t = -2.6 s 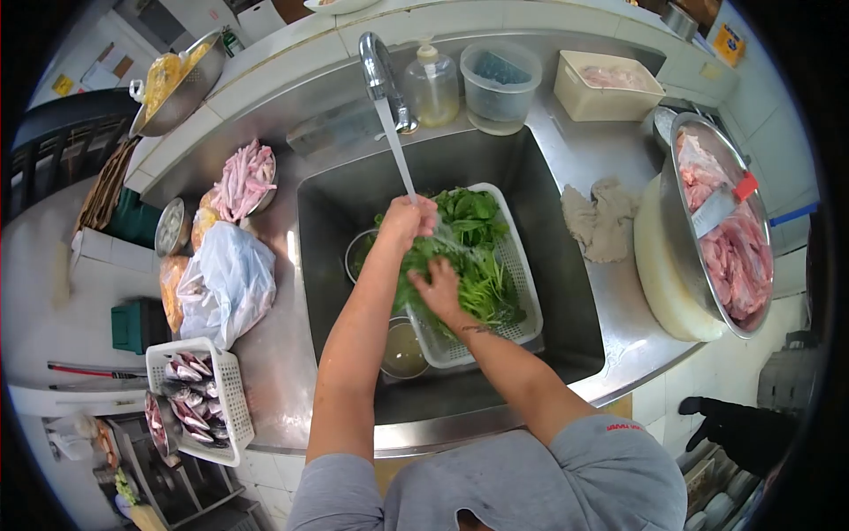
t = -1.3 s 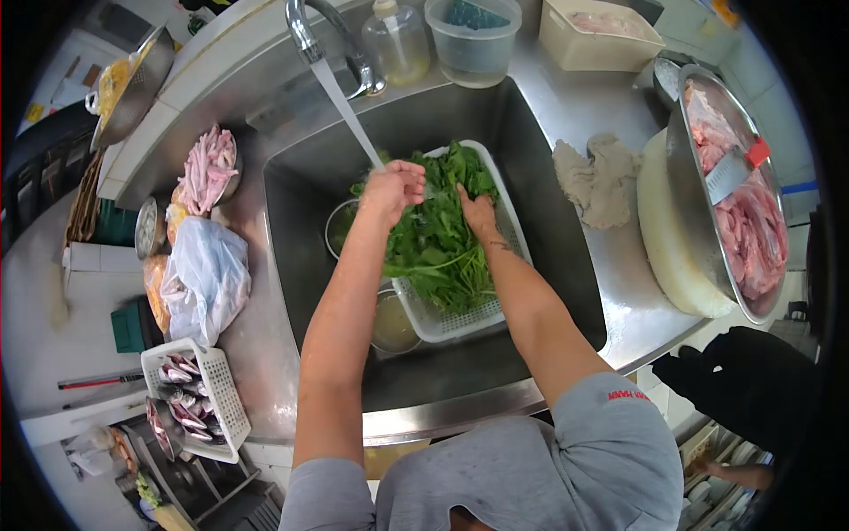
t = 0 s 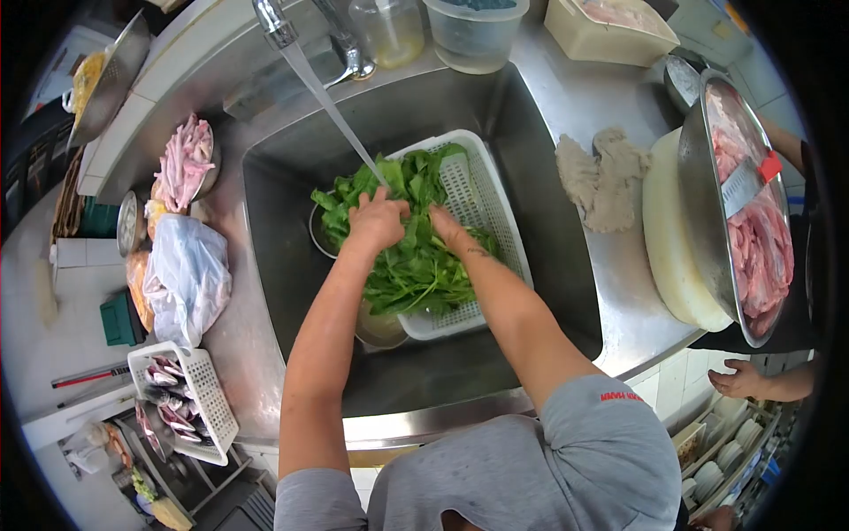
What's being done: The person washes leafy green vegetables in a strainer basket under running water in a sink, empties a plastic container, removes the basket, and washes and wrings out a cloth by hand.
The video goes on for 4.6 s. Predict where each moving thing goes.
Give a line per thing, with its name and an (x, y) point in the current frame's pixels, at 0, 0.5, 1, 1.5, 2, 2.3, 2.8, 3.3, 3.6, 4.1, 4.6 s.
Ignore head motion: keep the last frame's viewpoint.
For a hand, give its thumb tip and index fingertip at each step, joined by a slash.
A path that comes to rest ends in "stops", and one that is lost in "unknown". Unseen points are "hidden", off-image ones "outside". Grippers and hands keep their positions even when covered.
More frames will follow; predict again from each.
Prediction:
bunch of leafy greens: (402, 236) (404, 243) (405, 248) (400, 244) (398, 244) (404, 244) (402, 249) (419, 251) (410, 247) (421, 223) (430, 212)
left hand: (396, 228)/(402, 213) (401, 168)/(408, 163) (398, 159)/(404, 151) (409, 223)/(410, 213) (408, 220)/(412, 208) (413, 211)/(419, 199) (410, 209)/(426, 183) (414, 208)/(425, 189) (413, 205)/(422, 193) (344, 250)/(338, 254) (450, 209)/(435, 198)
right hand: (428, 197)/(436, 201) (425, 221)/(427, 213) (421, 222)/(420, 225) (445, 202)/(436, 198) (448, 177)/(451, 175) (476, 147)/(477, 147) (440, 160)/(444, 153) (324, 174)/(322, 144) (444, 187)/(448, 194) (477, 209)/(484, 214) (439, 219)/(471, 180)

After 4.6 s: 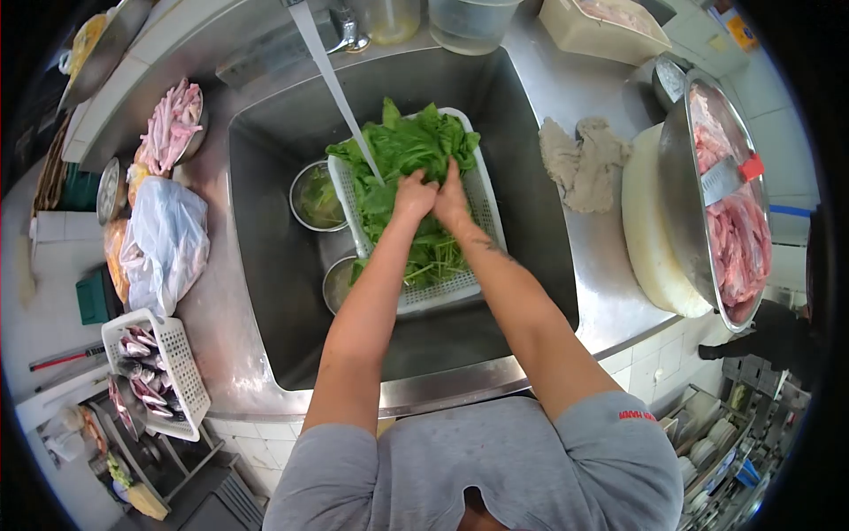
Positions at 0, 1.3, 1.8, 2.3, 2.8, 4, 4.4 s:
bunch of leafy greens: (411, 186) (415, 194) (421, 190) (424, 193) (442, 191) (440, 192) (397, 193)
left hand: (432, 184)/(417, 173) (398, 213)/(388, 193) (363, 275)/(365, 278) (401, 201)/(389, 193) (440, 179)/(403, 175) (427, 173)/(408, 170) (361, 170)/(355, 169)
right hand: (419, 193)/(454, 158) (431, 253)/(453, 213) (417, 250)/(416, 242) (441, 206)/(477, 181) (478, 175)/(470, 186) (479, 174)/(473, 185) (405, 174)/(420, 176)

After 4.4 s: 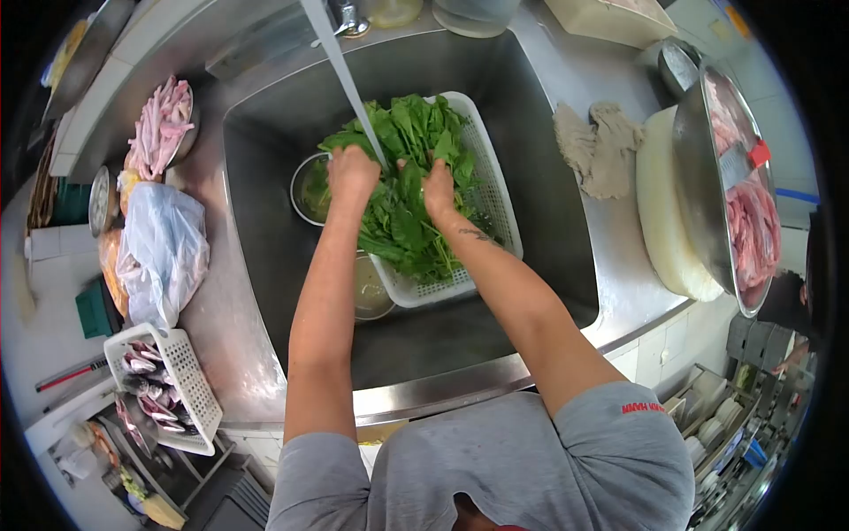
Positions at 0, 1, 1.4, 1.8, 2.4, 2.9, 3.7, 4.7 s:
bunch of leafy greens: (405, 183) (421, 190) (424, 199) (424, 189) (298, 233) (200, 241) (201, 236) (206, 245)
white strainer basket: (435, 202) (435, 202) (435, 202) (427, 201) (325, 270) (221, 264) (223, 258) (221, 272)
clear plastic container: hidden hidden hidden hidden (470, 279) (470, 279) (434, 214) (470, 198)
left hand: (367, 160)/(360, 160) (409, 151)/(410, 144) (396, 150)/(397, 144) (374, 222)/(362, 221) (218, 285)/(223, 299) (136, 322)/(127, 323) (144, 319)/(138, 322) (144, 318)/(140, 324)
right hand: (412, 162)/(427, 164) (434, 188)/(431, 161) (435, 179)/(427, 161) (497, 203)/(505, 192) (421, 207)/(429, 208) (331, 214)/(333, 211) (489, 219)/(486, 218) (511, 216)/(508, 201)

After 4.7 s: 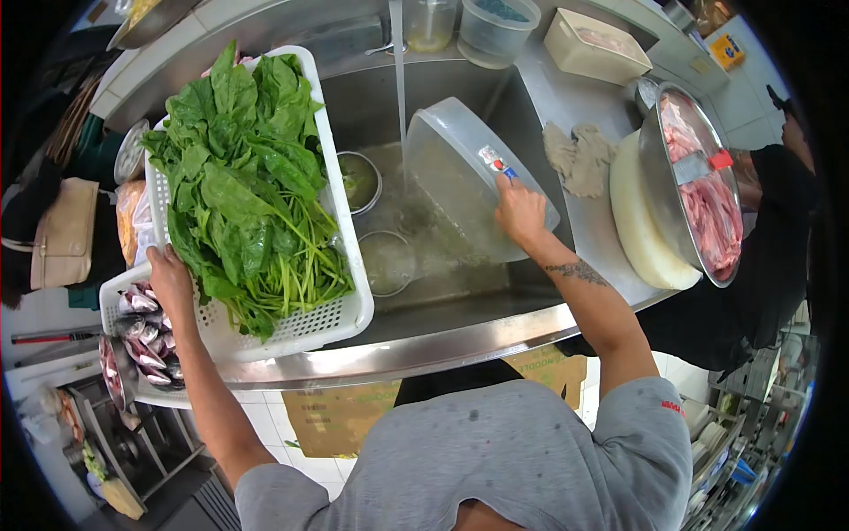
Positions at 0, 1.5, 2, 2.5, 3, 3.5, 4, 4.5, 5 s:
bunch of leafy greens: (245, 192) (404, 153) (436, 188) (437, 182) (424, 180) (421, 199) (401, 216) (407, 211) (410, 203)
white strainer basket: (259, 212) (419, 180) (447, 199) (457, 198) stops
left hand: (167, 244)/(160, 252) (329, 198)/(319, 199) (396, 225)/(385, 223) (412, 134)/(418, 133) (429, 127)/(434, 124) (427, 176)/(417, 165) (407, 131)/(413, 131) (413, 131)/(419, 131) (386, 195)/(366, 196)
right hand: (506, 201)/(505, 188) (502, 183)/(498, 178) (510, 208)/(508, 194) (471, 164)/(482, 167) (408, 188)/(425, 177) (452, 153)/(459, 161) (403, 191)/(406, 182) (420, 162)/(420, 154) (440, 161)/(441, 169)

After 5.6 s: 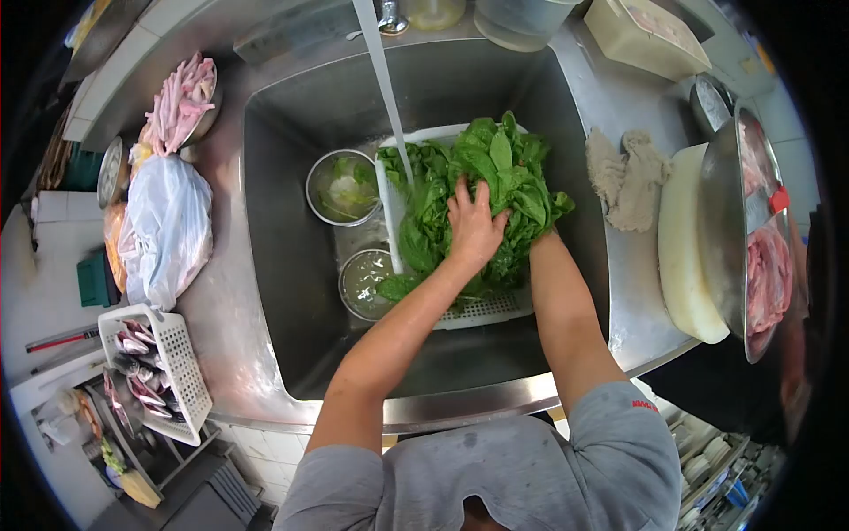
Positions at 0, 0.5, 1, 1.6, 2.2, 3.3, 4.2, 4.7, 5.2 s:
bunch of leafy greens: (478, 199) (466, 214) (479, 207) (471, 213) (471, 211) (295, 226) (202, 230) (203, 223) (200, 223)
white strainer basket: (464, 228) (464, 228) (464, 228) (464, 228) (471, 235) (315, 285) (240, 252) (235, 246) (225, 250)
clear plastic container: hidden hidden hidden hidden hidden (475, 268) (456, 255) (464, 249) (523, 278)
left hand: (498, 213)/(472, 180) (470, 181)/(445, 164) (426, 153)/(429, 149) (408, 149)/(420, 149) (397, 186)/(387, 182) (197, 279)/(195, 275) (183, 326)/(182, 316) (184, 324)/(189, 315) (197, 324)/(196, 309)
right hand: (499, 156)/(492, 165) (514, 136)/(506, 145) (411, 287)/(398, 267) (475, 227)/(486, 211) (523, 208)/(548, 211) (405, 186)/(403, 176) (462, 188)/(472, 182) (506, 236)/(505, 225) (551, 239)/(550, 223)

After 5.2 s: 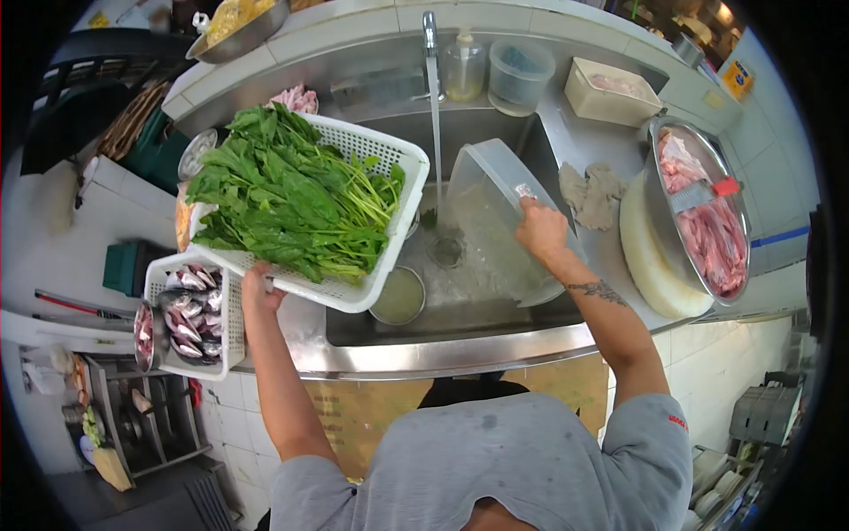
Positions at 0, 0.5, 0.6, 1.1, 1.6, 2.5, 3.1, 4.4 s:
bunch of leafy greens: (292, 192) (291, 197) (294, 200) (292, 207) (296, 205) (459, 172) (464, 189) (228, 177)
white strainer basket: (312, 210) (311, 210) (311, 212) (310, 218) (313, 223) (441, 235) (452, 238) (236, 184)
clear plastic container: (507, 223) (519, 235) (516, 236) (460, 208) (438, 207) (455, 385) (454, 353) (406, 280)
left hand: (267, 265)/(266, 258) (269, 274)/(267, 267) (272, 276)/(269, 270) (268, 280)/(266, 276) (258, 282)/(258, 280) (334, 177)/(329, 171) (362, 170)/(360, 163) (206, 229)/(213, 225)
right hand: (528, 219)/(528, 209) (539, 204)/(537, 195) (536, 200)/(534, 191) (515, 182)/(510, 163) (520, 189)/(513, 165) (566, 327)/(578, 309) (553, 323)/(555, 312) (498, 260)/(490, 248)

